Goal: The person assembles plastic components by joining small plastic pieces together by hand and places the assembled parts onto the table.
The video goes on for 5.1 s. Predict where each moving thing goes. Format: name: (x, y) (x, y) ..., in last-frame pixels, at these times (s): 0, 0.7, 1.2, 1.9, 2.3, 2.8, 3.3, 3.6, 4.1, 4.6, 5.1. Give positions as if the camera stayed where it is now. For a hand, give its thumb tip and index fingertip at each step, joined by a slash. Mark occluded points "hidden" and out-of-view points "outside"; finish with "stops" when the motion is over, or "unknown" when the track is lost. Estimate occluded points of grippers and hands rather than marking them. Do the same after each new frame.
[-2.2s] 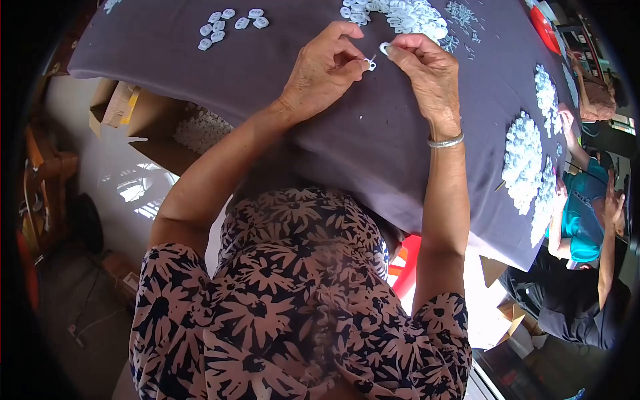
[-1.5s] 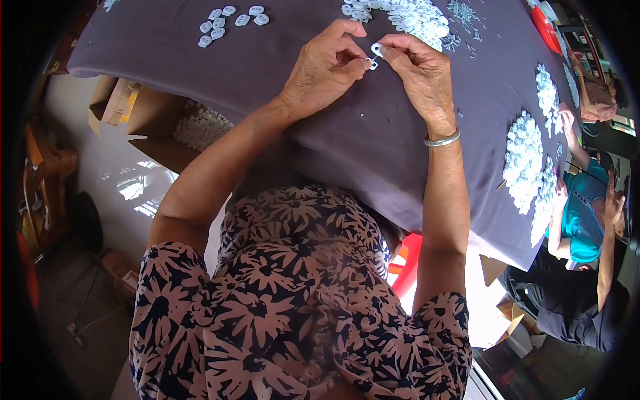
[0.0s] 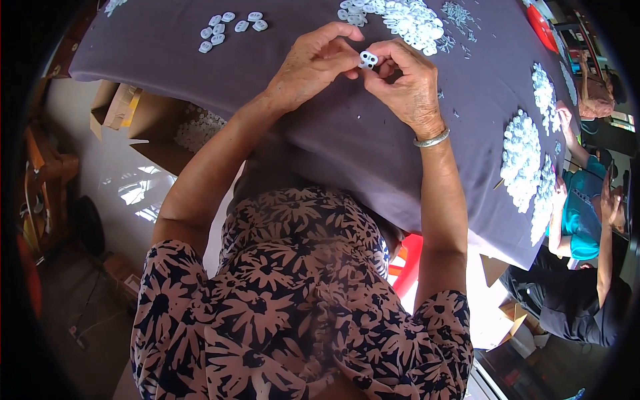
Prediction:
white oval plastic shell: (369, 59) (366, 68) hidden hidden hidden (256, 33) stops
small white plastic insert: hidden hidden hidden hidden hidden hidden (389, 68) (390, 68) (384, 63) (373, 76) (369, 62)
left hand: (360, 62)/(363, 42) (359, 62)/(360, 42) (359, 70)/(374, 49) (281, 25)/(286, 21) (295, 20)/(296, 6) (339, 27)/(337, 52) (337, 24)/(330, 56) (344, 30)/(336, 54) (368, 62)/(370, 50) (370, 71)/(376, 52) (363, 61)/(363, 41)
right hand: (370, 69)/(371, 52) (355, 77)/(364, 59) (352, 80)/(369, 76) (381, 52)/(391, 54) (359, 21)/(359, 6) (385, 60)/(386, 46) (404, 66)/(405, 56) (393, 72)/(395, 62) (391, 65)/(389, 57) (376, 72)/(378, 52) (378, 65)/(372, 64)

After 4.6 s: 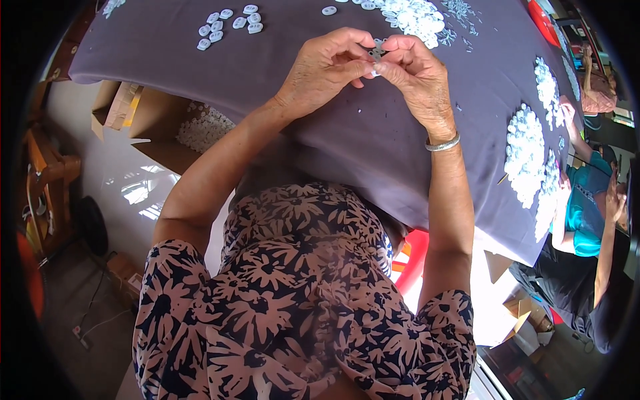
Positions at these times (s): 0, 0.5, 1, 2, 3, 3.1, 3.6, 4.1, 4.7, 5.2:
small white plastic insert: (374, 70) (370, 56) (364, 57) (368, 61) (372, 63) (372, 63) (367, 62) (364, 55) (358, 45) (362, 51)
left hand: (371, 65)/(376, 46) (364, 55)/(363, 35) (362, 59)/(362, 36) (365, 61)/(365, 41) (366, 62)/(367, 41) (366, 61)/(367, 41) (365, 62)/(361, 41) (361, 56)/(355, 37) (353, 47)/(348, 29) (359, 52)/(355, 35)
right hand: (377, 66)/(379, 46) (379, 59)/(373, 58) (372, 62)/(371, 58) (433, 67)/(434, 64) (378, 51)/(372, 52) (377, 52)/(372, 52) (369, 55)/(369, 55) (408, 40)/(404, 40) (376, 59)/(383, 55) (399, 60)/(407, 62)

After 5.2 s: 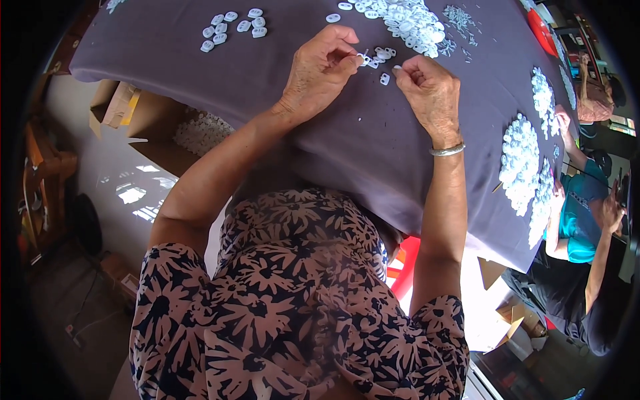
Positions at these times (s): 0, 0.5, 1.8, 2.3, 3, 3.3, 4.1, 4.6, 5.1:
small white plastic insert: (363, 59) (364, 61) (374, 73) (374, 75) (373, 74) (373, 70) hidden hidden hidden
white oval plastic shell: (398, 68) (390, 69) (381, 60) (379, 63) (373, 66) (376, 64) (375, 72) (374, 78) (374, 87)
left hand: (360, 60)/(357, 43) (359, 61)/(356, 44) (369, 71)/(371, 53) (368, 73)/(371, 53) (368, 73)/(371, 49) (368, 70)/(366, 47) (371, 70)/(370, 53) (368, 72)/(381, 57) (369, 79)/(381, 58)
right hand: (399, 69)/(406, 71) (408, 62)/(413, 61) (386, 59)/(388, 54) (384, 62)/(385, 56) (380, 68)/(378, 61) (369, 78)/(374, 59) (361, 84)/(376, 60) (360, 86)/(379, 75) (360, 91)/(381, 92)

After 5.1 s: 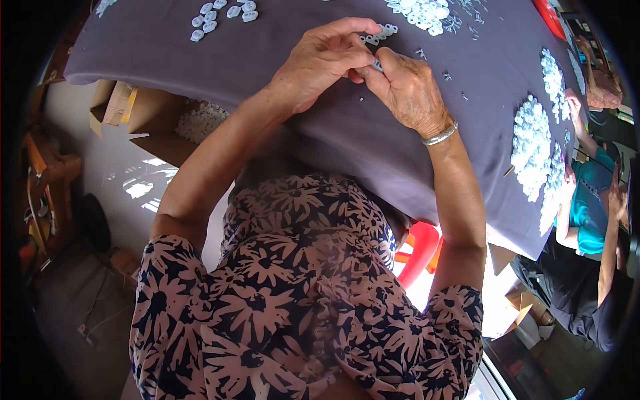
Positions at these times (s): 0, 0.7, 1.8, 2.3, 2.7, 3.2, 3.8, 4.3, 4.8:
white oval plastic shell: (377, 65) (369, 64) hidden outside stops
small white plastic insert: (381, 62) (381, 62) (381, 62) (381, 62) (382, 61) (380, 46) (371, 47) (374, 44) (372, 53)
left hand: (371, 57)/(383, 34) (364, 56)/(373, 33) outside (346, 12)/(332, 46) (337, 6)/(324, 42) (373, 60)/(379, 25) (366, 49)/(372, 20) stops
right hand: (363, 70)/(385, 71) (351, 75)/(378, 72) (495, 34)/(468, 63) (417, 40)/(417, 38) (380, 65)/(384, 54) (383, 45)/(382, 42) (379, 46)/(377, 43) (382, 47)/(374, 44) (455, 33)/(457, 29)

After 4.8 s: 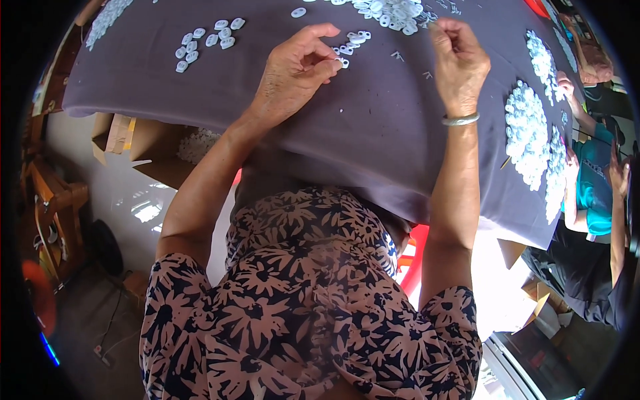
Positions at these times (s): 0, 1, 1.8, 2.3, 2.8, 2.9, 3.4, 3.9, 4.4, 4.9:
small white plastic insert: (343, 63) (345, 61) (342, 58) (342, 59) (340, 59) (336, 60) (336, 57) (317, 38) stops
small metal spring: hidden (413, 46) (346, 46) (344, 52) hidden hidden hidden (317, 31) stops
left hand: (338, 62)/(339, 34) (343, 61)/(343, 32) (341, 59)/(339, 30) (341, 58)/(338, 28) (339, 55)/(335, 47) (337, 55)/(333, 50) (334, 55)/(322, 37) (314, 40)/(302, 24) (314, 41)/(310, 32) (317, 44)/(307, 25)
right hand: (427, 28)/(428, 24) (412, 45)/(411, 43) (353, 41)/(349, 39) (349, 48)/(346, 44) (342, 48)/(345, 45) (342, 48)/(345, 44) (361, 35)/(356, 40) (362, 40)/(357, 34) (382, 35)/(379, 27) (360, 39)/(359, 29)

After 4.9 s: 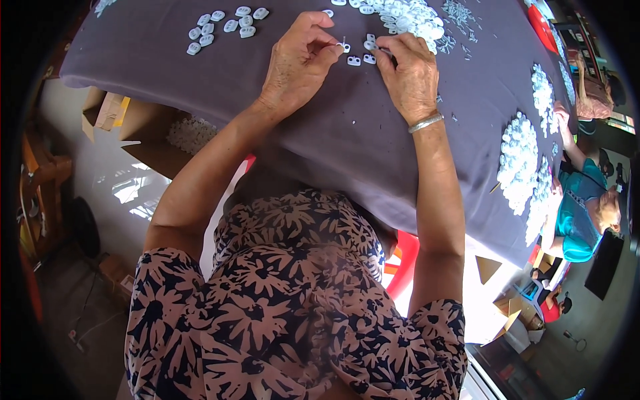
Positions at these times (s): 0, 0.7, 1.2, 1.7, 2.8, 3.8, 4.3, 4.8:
small white plastic insert: (345, 48) (347, 49) (347, 44) (341, 47) (346, 47) (353, 56) (368, 75) (364, 71)
left hand: (339, 50)/(333, 28) (340, 48)/(335, 45) (340, 46)/(335, 29) (333, 48)/(326, 24) (340, 47)/(334, 31) (346, 54)/(344, 28) (363, 73)/(369, 36) (356, 71)/(357, 37)
right hand: (381, 52)/(382, 41) (369, 55)/(369, 41) (367, 56)/(362, 44) (368, 45)/(369, 44) (414, 52)/(415, 46) (411, 52)/(410, 43) (370, 68)/(372, 61) (366, 64)/(368, 60)

